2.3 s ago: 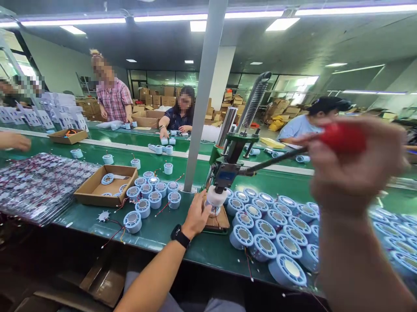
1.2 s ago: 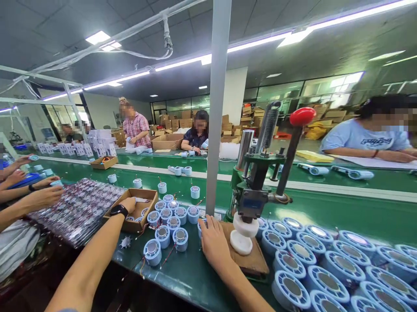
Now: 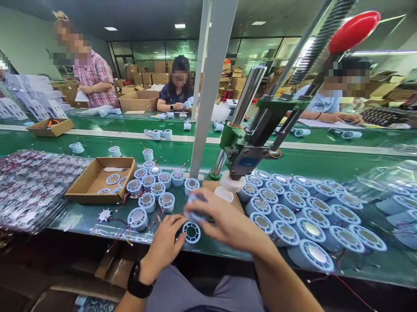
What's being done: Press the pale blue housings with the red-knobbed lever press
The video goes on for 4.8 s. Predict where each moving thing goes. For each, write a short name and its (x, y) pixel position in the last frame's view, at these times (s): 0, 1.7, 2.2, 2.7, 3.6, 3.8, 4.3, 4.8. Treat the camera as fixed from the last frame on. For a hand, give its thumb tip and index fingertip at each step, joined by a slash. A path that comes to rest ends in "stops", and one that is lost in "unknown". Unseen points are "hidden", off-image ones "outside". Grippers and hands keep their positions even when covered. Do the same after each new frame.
red-knobbed press lever: (353, 32) (376, 2) (385, 15) (393, 26) (332, 41) stops
pale blue housing: (196, 207) (210, 188) (221, 189) (224, 189) (184, 194) (186, 190) (182, 185) (182, 185)
left hand: (182, 230)/(189, 217) (227, 195)/(220, 181) (236, 199)/(225, 175) (235, 197)/(221, 173) (188, 212)/(187, 194) (189, 210)/(185, 190) unknown
right hand: (199, 214)/(181, 204) outside/(347, 20) unknown

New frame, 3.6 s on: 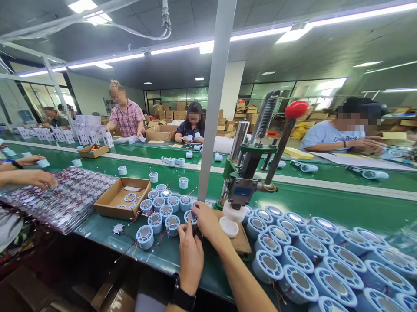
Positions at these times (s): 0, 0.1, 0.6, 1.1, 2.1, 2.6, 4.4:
red-knobbed press lever: (296, 109) (296, 109) (296, 109) (296, 109) (296, 109) (296, 109) (309, 106)
pale blue housing: (191, 218) (193, 215) (190, 209) stops
pale blue housing: (172, 224) (172, 224) (172, 224) (173, 230) (208, 259) (207, 263) (228, 219)
pale blue slotted ring: hidden hidden hidden hidden (192, 251) (207, 255) hidden
right hand: (199, 214)/(190, 207) (202, 214)/(194, 206) (201, 221)/(192, 208) (169, 238)/(168, 227) (206, 265)/(209, 244) (205, 264)/(210, 239) (323, 106)/(297, 112)

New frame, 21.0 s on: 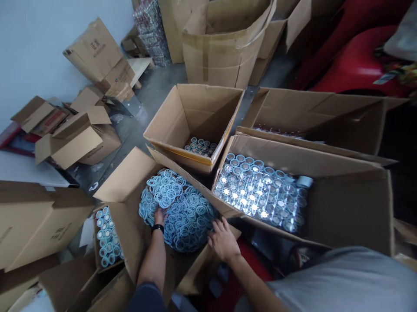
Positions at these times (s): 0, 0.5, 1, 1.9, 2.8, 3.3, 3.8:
shallow cardboard tray: (165, 190) (165, 188) (171, 208) hidden hidden hidden hidden
left hand: (162, 202)/(163, 203) (167, 201)/(168, 201) (172, 230)/(169, 225) unknown
right hand: (208, 235)/(209, 234) (207, 235)/(209, 234) (199, 223)/(199, 205) unknown

